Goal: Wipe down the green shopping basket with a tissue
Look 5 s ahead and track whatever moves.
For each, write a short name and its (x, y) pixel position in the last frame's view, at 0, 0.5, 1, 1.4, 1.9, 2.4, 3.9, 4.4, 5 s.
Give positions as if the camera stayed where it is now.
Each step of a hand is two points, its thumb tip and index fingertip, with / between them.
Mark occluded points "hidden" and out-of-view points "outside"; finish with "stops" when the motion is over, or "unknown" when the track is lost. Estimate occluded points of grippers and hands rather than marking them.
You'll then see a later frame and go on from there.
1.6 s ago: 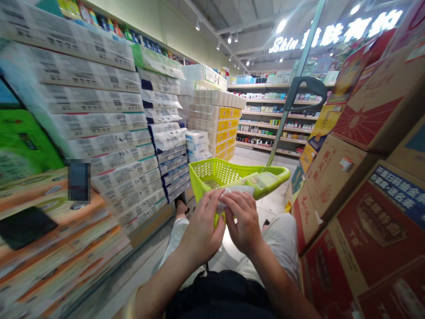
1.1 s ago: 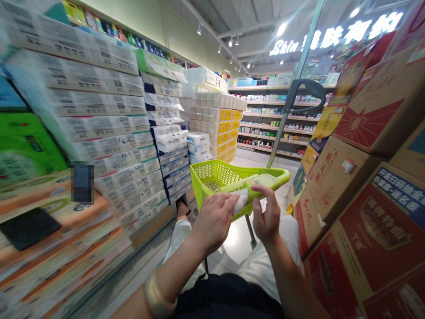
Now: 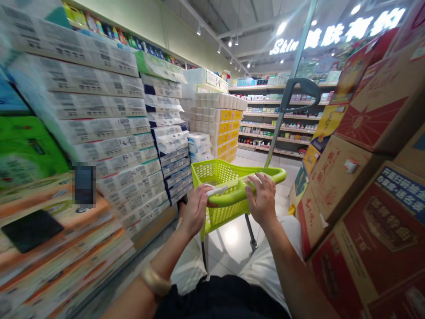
green shopping basket cart: (227, 191) (227, 192) (231, 190) (235, 194) (233, 194) (232, 194) (235, 191) (237, 190) (232, 190)
white tissue: (212, 190) (203, 187) (236, 210) (221, 206) (219, 208) (211, 194) (267, 182) (257, 180) (239, 175)
left hand: (208, 195)/(216, 192) (197, 185)/(205, 185) (230, 210)/(237, 210) (212, 201)/(222, 203) (211, 205)/(220, 204) (208, 194)/(212, 194) (226, 186)/(232, 174) (231, 193)/(234, 180) (219, 185)/(219, 174)
right hand: (249, 187)/(249, 178) (253, 192)/(251, 181) (296, 181)/(287, 176) (297, 189)/(288, 181) (291, 190)/(286, 181) (274, 190)/(277, 178) (261, 185)/(258, 179) (255, 185)/(251, 176) (242, 171)/(242, 181)

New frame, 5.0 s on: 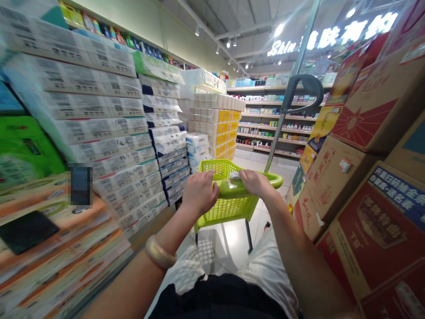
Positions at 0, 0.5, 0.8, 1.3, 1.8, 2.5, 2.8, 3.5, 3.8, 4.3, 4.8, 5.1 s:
green shopping basket cart: (228, 190) (224, 192) (224, 193) (225, 193) (225, 193) (224, 194) (224, 194) (222, 194) (226, 194) (225, 193) (220, 194) (221, 187)
white tissue: (236, 175) (227, 179) (221, 181) (248, 183) (248, 175) (245, 181) (246, 180) (243, 181) (266, 178) (268, 182) (240, 195) (244, 204)
left hand: (216, 185)/(216, 175) (212, 184)/(209, 192) (214, 184)/(211, 192) (214, 185)/(210, 194) (214, 185)/(210, 194) (214, 185)/(210, 194) (214, 185)/(210, 194) (214, 185)/(210, 194) (214, 185)/(211, 194) (201, 179)/(200, 185) (192, 175)/(192, 165) (234, 198)/(241, 188)

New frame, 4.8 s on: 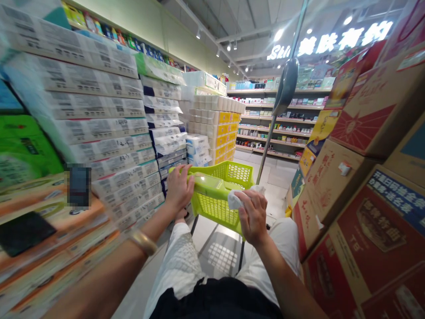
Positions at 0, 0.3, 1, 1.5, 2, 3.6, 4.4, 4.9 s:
green shopping basket cart: (220, 195) (222, 189) (228, 195) (229, 196) (234, 198) (216, 207) stops
white tissue: (240, 197) (245, 206) (250, 209) (255, 163) (230, 186) hidden (165, 28) (224, 122)
left hand: (192, 176)/(193, 166) (235, 200)/(242, 190) (228, 202)/(228, 213) (221, 204)/(223, 214) (221, 185)/(228, 172) (157, 131)/(154, 89) (141, 124)/(158, 93) (159, 137)/(165, 104)
right hand: (242, 208)/(235, 195) (242, 225)/(232, 213) (248, 223)/(252, 203) (278, 147)/(249, 151) (218, 213)/(231, 183) unknown

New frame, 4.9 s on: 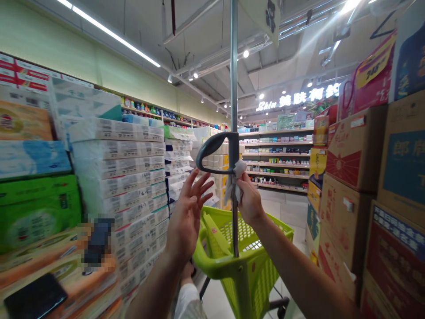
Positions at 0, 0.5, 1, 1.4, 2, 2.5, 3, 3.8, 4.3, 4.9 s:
green shopping basket cart: (242, 248) (248, 241) (252, 241) (248, 243) (248, 245) stops
white tissue: (236, 176) (237, 233) (250, 248) (233, 253) (235, 259) (233, 253) (245, 242) (225, 250) hidden hidden
left hand: (198, 197)/(198, 172) (229, 234)/(228, 216) (237, 247)/(234, 224) (231, 252)/(216, 220) (221, 256)/(210, 221) (227, 254)/(216, 222) (226, 253)/(221, 226) (223, 248)/(217, 222) (222, 248)/(213, 222) (219, 247)/(213, 224)
right hand: (236, 180)/(233, 171) (234, 244)/(227, 237) (255, 256)/(245, 246) (237, 270)/(231, 248) (227, 258)/(222, 259) (234, 247)/(230, 243) (246, 246)/(241, 236) (227, 261)/(221, 248) (226, 253)/(219, 250) (225, 256)/(218, 249)

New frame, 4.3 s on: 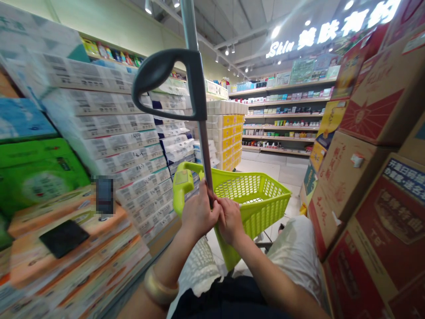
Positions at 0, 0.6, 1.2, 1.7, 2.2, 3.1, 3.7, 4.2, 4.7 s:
white tissue: hidden hidden (219, 207) (224, 206) (220, 206) (236, 205) (232, 204) (239, 204) (245, 206)
left hand: (214, 201)/(205, 179) (211, 200)/(205, 180) (211, 200)/(206, 180) (210, 200)/(205, 180) (208, 200)/(203, 179) (206, 198)/(200, 179) (214, 207)/(218, 183) (227, 215)/(227, 198) (223, 217)/(223, 210)
right hand: (218, 205)/(212, 202) (217, 207)/(212, 202) (225, 213)/(219, 206) (227, 212)/(221, 205) (225, 212)/(218, 204) (236, 210)/(231, 202) (232, 211)/(227, 203) (236, 209)/(233, 202) (243, 211)/(239, 203)

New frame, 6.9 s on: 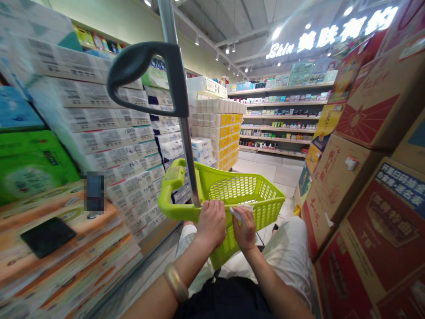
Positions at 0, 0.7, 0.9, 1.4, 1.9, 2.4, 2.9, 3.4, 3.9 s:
white tissue: (237, 213) (236, 208) (241, 212) (235, 204) (233, 204) (230, 206) (238, 204) (239, 204) (244, 206)
right hand: (235, 215)/(231, 209) (230, 217)/(225, 210) (240, 215)/(236, 209) (231, 214)/(226, 205) (231, 210)/(228, 203) (226, 208)/(223, 206) (226, 208)/(223, 207) (229, 207)/(226, 206) (254, 186)/(250, 192)

